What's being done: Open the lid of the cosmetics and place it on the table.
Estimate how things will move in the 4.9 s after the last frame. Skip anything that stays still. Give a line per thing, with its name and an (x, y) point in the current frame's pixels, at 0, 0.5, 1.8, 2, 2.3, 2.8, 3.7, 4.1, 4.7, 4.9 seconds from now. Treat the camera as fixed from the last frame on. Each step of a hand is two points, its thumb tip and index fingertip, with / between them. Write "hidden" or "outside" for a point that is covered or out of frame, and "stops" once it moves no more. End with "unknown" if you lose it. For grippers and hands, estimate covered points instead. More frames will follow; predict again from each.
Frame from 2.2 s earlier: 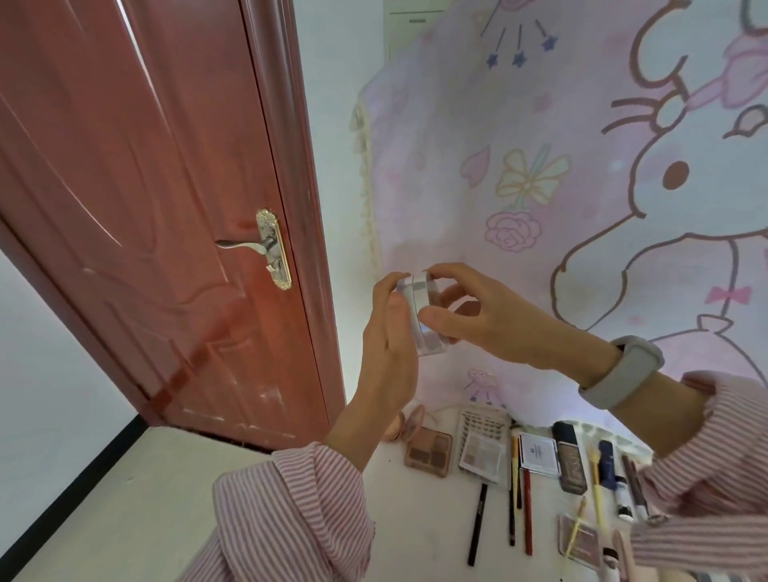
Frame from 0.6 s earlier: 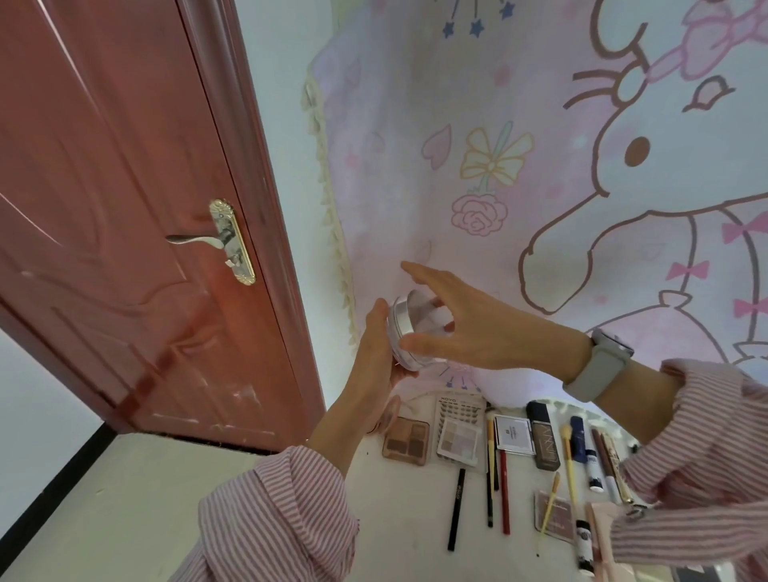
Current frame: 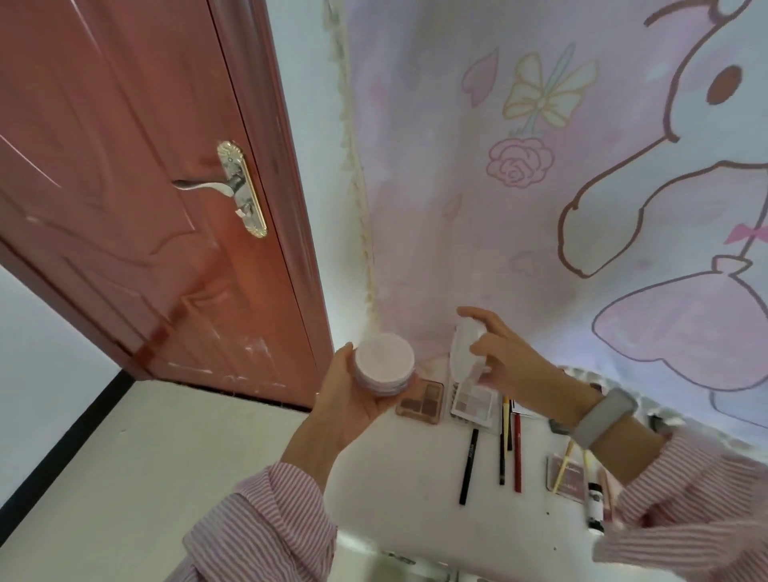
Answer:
round loose powder jar: (384, 364) (362, 448) (369, 416) stops
round translucent jar lid: (467, 350) (412, 443) (406, 431) stops
black eyeliner pen: (468, 467) (468, 467) (478, 447) (476, 453) (487, 433) (479, 431) (456, 442) (424, 437) (368, 482) (369, 476)
black eyeliner cap: hidden hidden hidden hidden hidden hidden hidden (468, 423) (414, 468) (403, 466)
left hand: (365, 346)/(396, 350) (343, 429)/(352, 426) (417, 441)/(421, 420) (460, 441)/(462, 423) (472, 429)/(465, 432) (470, 430)/(468, 430) (458, 442)/(460, 439) (427, 446)/(429, 428) (364, 478)/(365, 481) (365, 469)/(367, 477)
right hand: (460, 345)/(451, 311) (432, 455)/(428, 439) (475, 470)/(478, 472) (485, 451)/(477, 452) (513, 435)/(509, 438) (501, 423)/(497, 428) (471, 431)/(473, 440) (478, 416)/(477, 418) (427, 471)/(420, 469) (414, 468)/(414, 469)

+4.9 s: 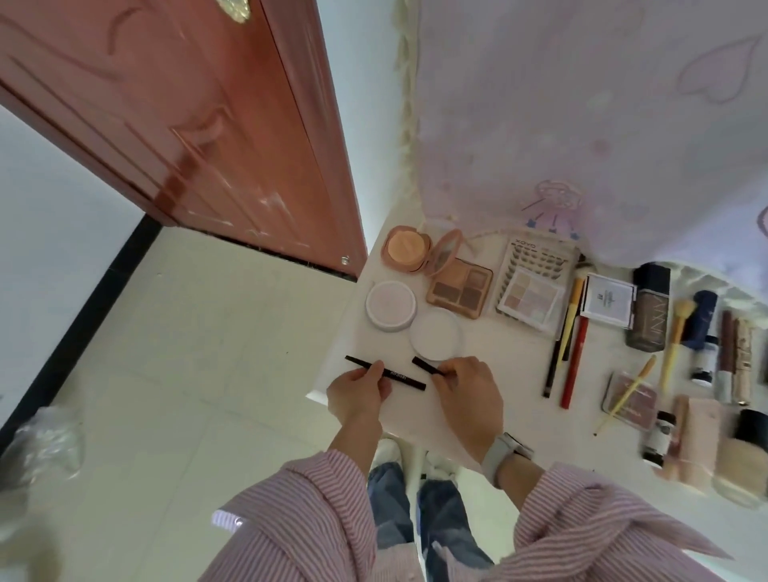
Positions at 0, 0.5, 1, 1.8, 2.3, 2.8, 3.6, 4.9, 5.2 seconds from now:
black eyeliner pen: (385, 373) (399, 358) (401, 348) stops
black eyeliner cap: (427, 366) (427, 350) stops
brown four-pan makeup palette: (460, 288) (460, 288) (453, 288) (474, 418) (432, 422) (430, 411) (380, 406) (390, 370) (390, 370)
left hand: (382, 363)/(382, 374) (394, 351)/(385, 355) (409, 382)/(395, 366) (398, 396)/(400, 386) (414, 379)/(454, 393) (436, 404)/(446, 369) (370, 387)/(372, 405) (490, 380)/(494, 354) (581, 442)/(570, 402)
right hand: (440, 369)/(439, 368) (460, 350)/(456, 340) (453, 310)/(471, 271) (471, 458)/(482, 402) (446, 457)/(446, 420) (428, 376)/(424, 369) (440, 393)/(429, 398) (596, 438)/(588, 422) (647, 455)/(662, 407)

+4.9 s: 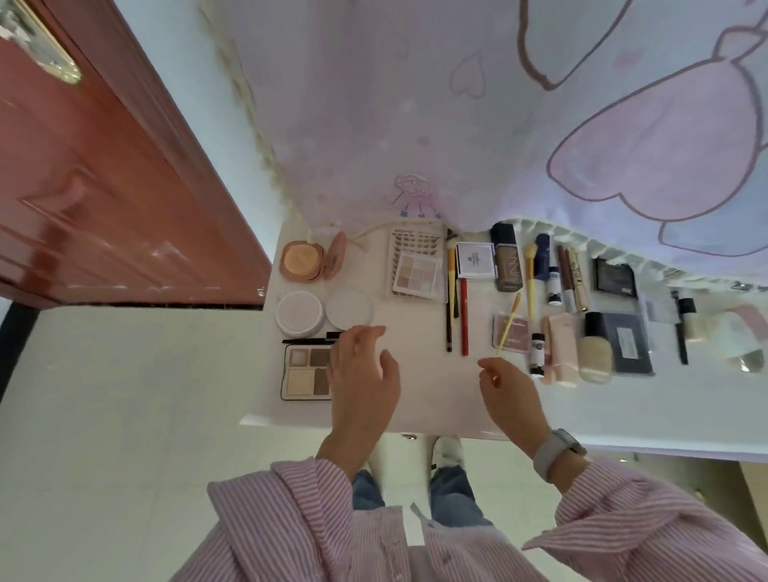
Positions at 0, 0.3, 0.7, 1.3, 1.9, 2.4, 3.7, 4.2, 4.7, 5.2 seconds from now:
small white lip tint bottle: (536, 356) (539, 352) (543, 345) (504, 348) (499, 363) (479, 376) (421, 363) (395, 334) (391, 324) (394, 326)
black lip tint applicator cap: hidden hidden hidden hidden hidden (496, 362) (465, 306) (415, 312) (400, 312) (405, 316)
left hand: (386, 349)/(386, 327) (477, 378)/(463, 350) (482, 376)/(473, 363) (484, 357)/(483, 343) (454, 355)/(476, 374) (441, 365)/(458, 381) (419, 357)/(416, 351) (394, 333)/(385, 330) (390, 325)/(381, 326) (409, 362)/(394, 351)
right hand: (487, 371)/(481, 361) (530, 371)/(531, 331) (524, 362)/(522, 307) (504, 320)/(498, 320) (498, 339)/(495, 330) (477, 346)/(472, 361) (460, 308)/(450, 306) (412, 313)/(406, 302) (399, 318)/(401, 312) (420, 295)/(419, 264)

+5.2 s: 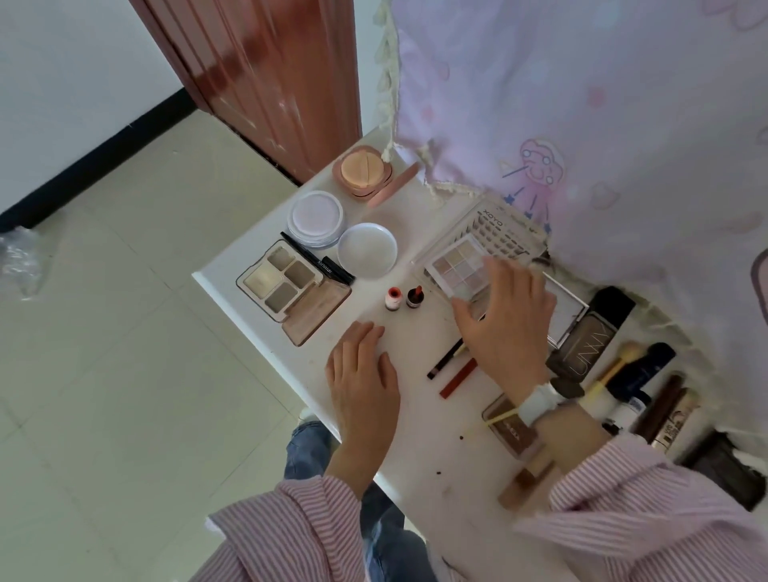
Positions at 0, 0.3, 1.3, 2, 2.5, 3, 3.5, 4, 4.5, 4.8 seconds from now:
clear nine-pan eyeshadow palette: (462, 269) (468, 268) (312, 327) hidden hidden hidden hidden hidden (394, 303) (415, 440)
left hand: (382, 352)/(380, 328) (383, 358)/(386, 336) (287, 317)/(346, 286) unknown
right hand: (453, 295)/(482, 261) (451, 289)/(486, 239) (304, 389)/(308, 292) unknown

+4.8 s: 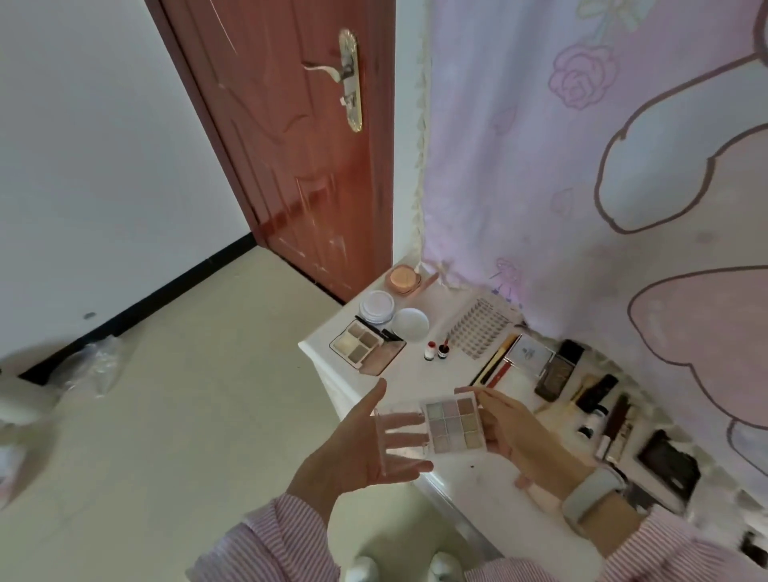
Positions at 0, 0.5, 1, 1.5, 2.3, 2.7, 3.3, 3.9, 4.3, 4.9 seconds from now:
clear nine-pan eyeshadow palette: (454, 425) (440, 463) (413, 387) stops
clear false eyelash box: (479, 326) (479, 326) (479, 326) (479, 326) (479, 326) (479, 326) (481, 318) (502, 289) (452, 275) (432, 230)
left hand: (394, 382)/(428, 424) (427, 428)/(425, 411) (404, 411)/(384, 387) (402, 419)/(386, 381) (393, 378)/(399, 365) (398, 329)/(400, 314) (416, 330)/(417, 315) (451, 283)/(470, 280) (427, 245)/(457, 246) (450, 211)/(404, 171)
right hand: (474, 394)/(450, 398) (455, 415)/(443, 414) (465, 410)/(466, 415) (443, 403)/(438, 428) (485, 337)/(478, 329) (471, 350)/(441, 312) (479, 319)/(458, 303) (524, 253)/(508, 243) (443, 265)/(448, 225) (437, 241)/(402, 195)

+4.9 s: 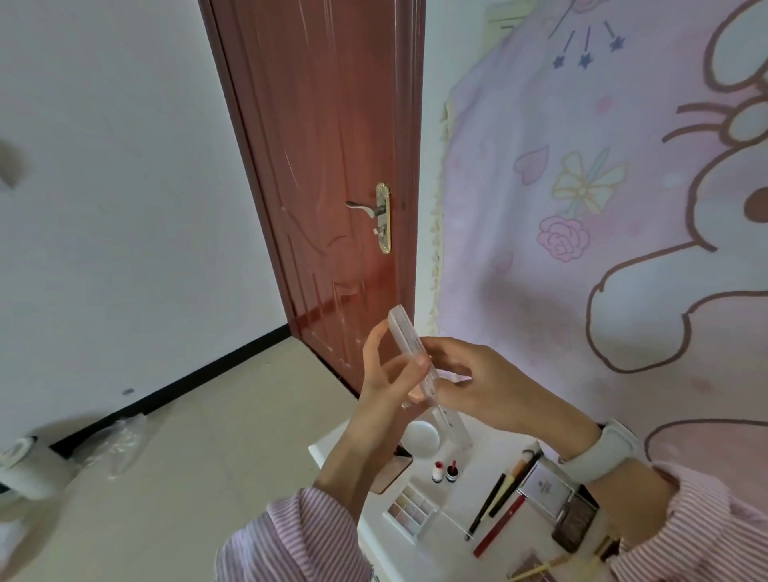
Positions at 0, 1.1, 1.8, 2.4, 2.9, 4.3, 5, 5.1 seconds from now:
clear false eyelash box: (422, 370) (482, 403) (480, 427) stops
thin black makeup pencil: (486, 506) (486, 506) (486, 506) (486, 506) (486, 506) (527, 522) (498, 575) (489, 568)
left hand: (437, 356)/(406, 316) (468, 382)/(467, 393) (485, 410)/(465, 411) (477, 393)/(483, 411) (458, 401)/(464, 390) (513, 560)/(516, 558) (490, 580)/outside (476, 567)/outside
right hand: (426, 379)/(399, 339) (529, 415)/(536, 399) (517, 425)/(527, 417) (510, 414)/(521, 407) (538, 449)/(537, 439) (533, 529)/(519, 534) (507, 543)/(500, 555) (507, 537)/(495, 549)

